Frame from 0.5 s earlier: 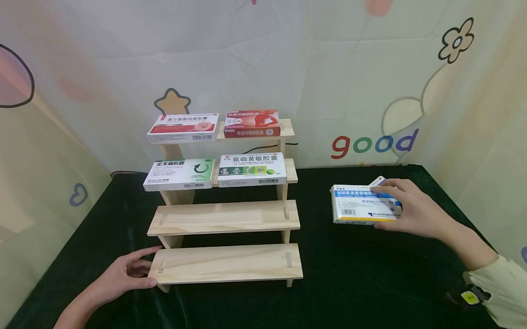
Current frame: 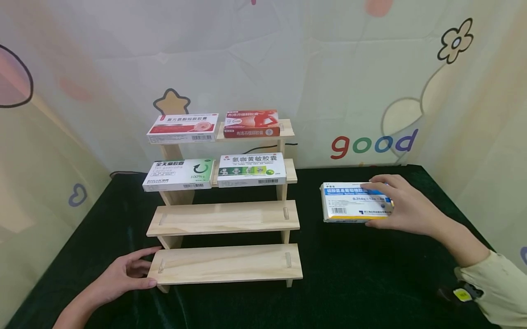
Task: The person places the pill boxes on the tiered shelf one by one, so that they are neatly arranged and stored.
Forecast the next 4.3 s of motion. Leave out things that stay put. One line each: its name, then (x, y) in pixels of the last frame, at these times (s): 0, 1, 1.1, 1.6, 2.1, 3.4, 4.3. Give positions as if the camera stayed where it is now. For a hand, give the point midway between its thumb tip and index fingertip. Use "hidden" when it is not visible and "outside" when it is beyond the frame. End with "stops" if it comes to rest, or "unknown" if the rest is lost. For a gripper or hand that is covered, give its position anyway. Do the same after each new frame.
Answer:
blue and white pill box with yellow stripe: (357, 202) (339, 206) (337, 207) (321, 209) (298, 211) (250, 220) (205, 222)
right hand: (360, 203) (345, 205) (343, 205) (327, 207) (306, 209) (262, 219) (223, 221)

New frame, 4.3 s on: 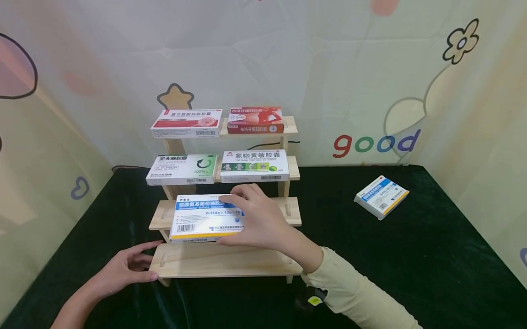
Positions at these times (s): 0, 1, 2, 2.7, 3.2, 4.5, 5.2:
blue and white pill box with yellow stripe: (207, 218) (183, 217) (176, 213) stops
right hand: (225, 216) (204, 215) (196, 212) (193, 211) (195, 210) (231, 213) (263, 211)

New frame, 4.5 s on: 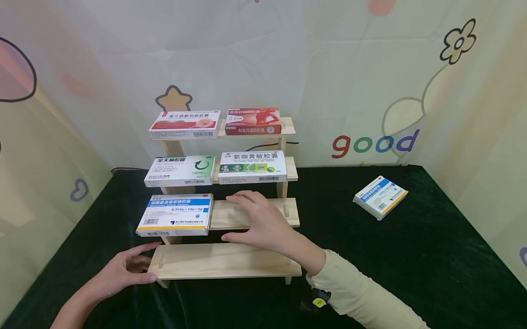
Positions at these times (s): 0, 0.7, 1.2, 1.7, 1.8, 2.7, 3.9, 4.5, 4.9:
right hand: (230, 215) (261, 212) (283, 214) (301, 213) (304, 213) (347, 200) (370, 198) (366, 200) (364, 200)

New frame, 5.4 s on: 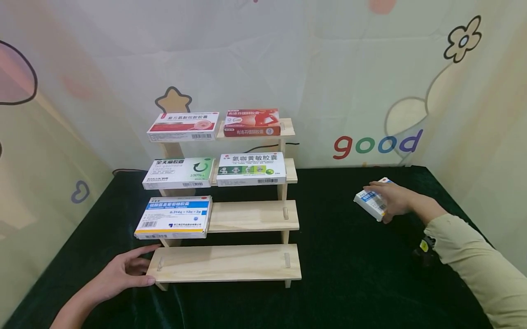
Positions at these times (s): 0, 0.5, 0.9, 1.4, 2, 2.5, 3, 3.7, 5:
blue and white pill box with yellow stripe: (378, 199) (375, 202) (374, 203) (371, 204) (373, 204) (375, 204) (378, 202) (373, 199) (351, 194)
right hand: (367, 201) (365, 200) (367, 200) (359, 200) (363, 200) (368, 201) (371, 198) (367, 195) (346, 191)

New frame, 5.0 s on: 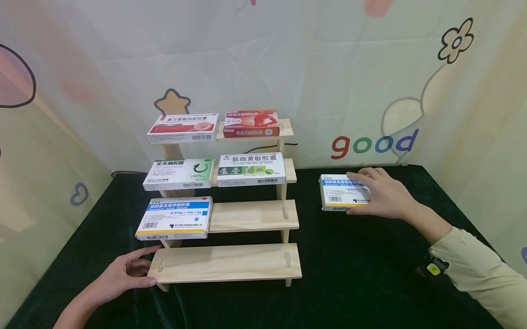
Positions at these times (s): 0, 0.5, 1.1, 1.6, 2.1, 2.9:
blue and white pill box with yellow stripe: (349, 193) (341, 193) (332, 201) (322, 208) (305, 210) (278, 215)
right hand: (344, 190) (337, 191) (329, 198) (318, 204) (304, 207) (279, 213)

